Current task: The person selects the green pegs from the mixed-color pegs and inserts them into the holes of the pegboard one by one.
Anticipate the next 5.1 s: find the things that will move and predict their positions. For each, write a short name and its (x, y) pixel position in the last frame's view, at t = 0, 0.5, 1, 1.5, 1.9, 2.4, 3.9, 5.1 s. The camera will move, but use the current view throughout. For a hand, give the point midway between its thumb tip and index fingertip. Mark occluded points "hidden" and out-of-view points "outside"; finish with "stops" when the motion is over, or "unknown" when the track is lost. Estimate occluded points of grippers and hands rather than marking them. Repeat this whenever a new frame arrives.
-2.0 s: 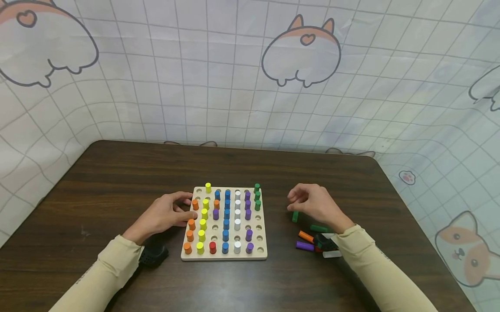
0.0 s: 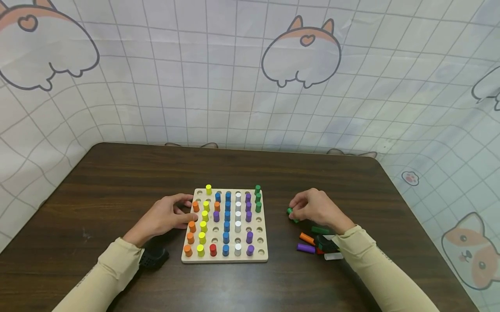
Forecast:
green peg: (292, 214) (288, 210) (280, 207) (275, 206) (272, 207) (267, 211) (259, 215) (259, 216)
right hand: (288, 211) (284, 207) (277, 204) (271, 203) (268, 203) (266, 207) (260, 212) (269, 205)

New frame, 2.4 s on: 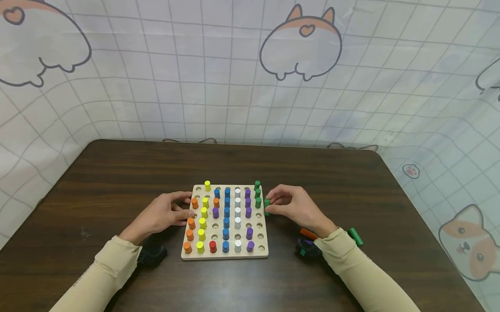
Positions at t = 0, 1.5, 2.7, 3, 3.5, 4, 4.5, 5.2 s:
right hand: (265, 203) (259, 208) (269, 202) (274, 202) (283, 205) (294, 209) (309, 215) (315, 218)

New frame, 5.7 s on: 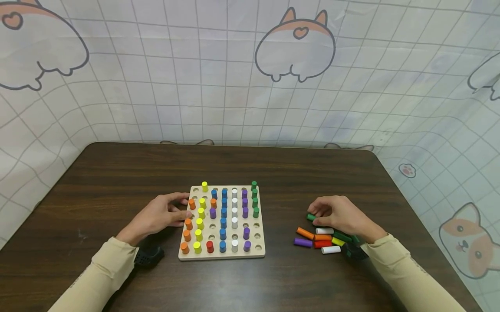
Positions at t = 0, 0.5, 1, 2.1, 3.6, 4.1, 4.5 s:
green peg: (314, 219) (312, 217) (303, 210) (275, 205) (259, 219) stops
right hand: (309, 217) (306, 216) (296, 209) (270, 203) (256, 218) stops

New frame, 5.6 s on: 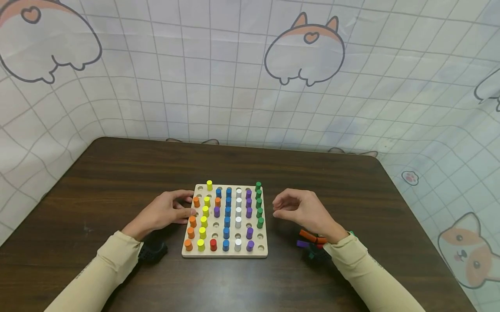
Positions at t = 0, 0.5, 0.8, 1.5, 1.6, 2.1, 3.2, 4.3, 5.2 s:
green peg: hidden hidden hidden (354, 239) (354, 239) (354, 239) (355, 239) (349, 231) (341, 219)
right hand: (272, 209) (283, 206) (289, 205) (313, 211) (318, 213) (330, 219) (347, 229) (341, 225) (334, 218)

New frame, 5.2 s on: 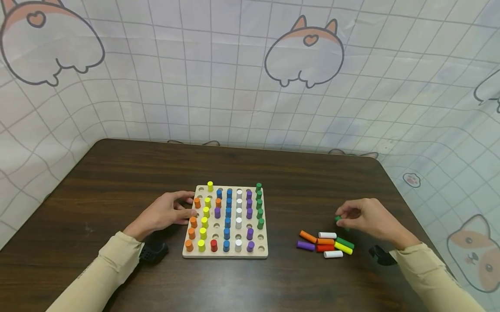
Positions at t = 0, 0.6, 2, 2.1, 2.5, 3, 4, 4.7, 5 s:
green peg: (341, 219) (327, 210) (289, 209) (287, 209) (280, 213) (272, 214) (264, 220) (263, 231) (264, 232)
right hand: (334, 219) (321, 210) (285, 208) (283, 208) (276, 209) (269, 212) (264, 217) (264, 227) (264, 228)

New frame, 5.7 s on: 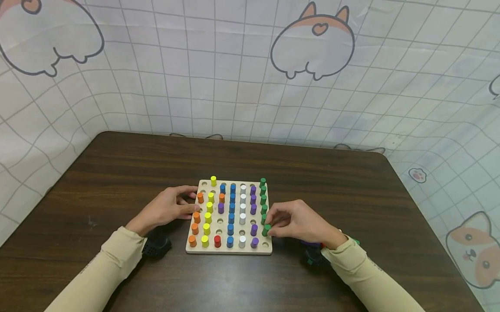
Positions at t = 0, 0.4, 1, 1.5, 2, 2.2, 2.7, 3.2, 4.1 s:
right hand: (267, 227) (268, 225) (283, 216) (295, 213) (308, 211) (313, 210) (325, 211) (336, 220) (340, 232)

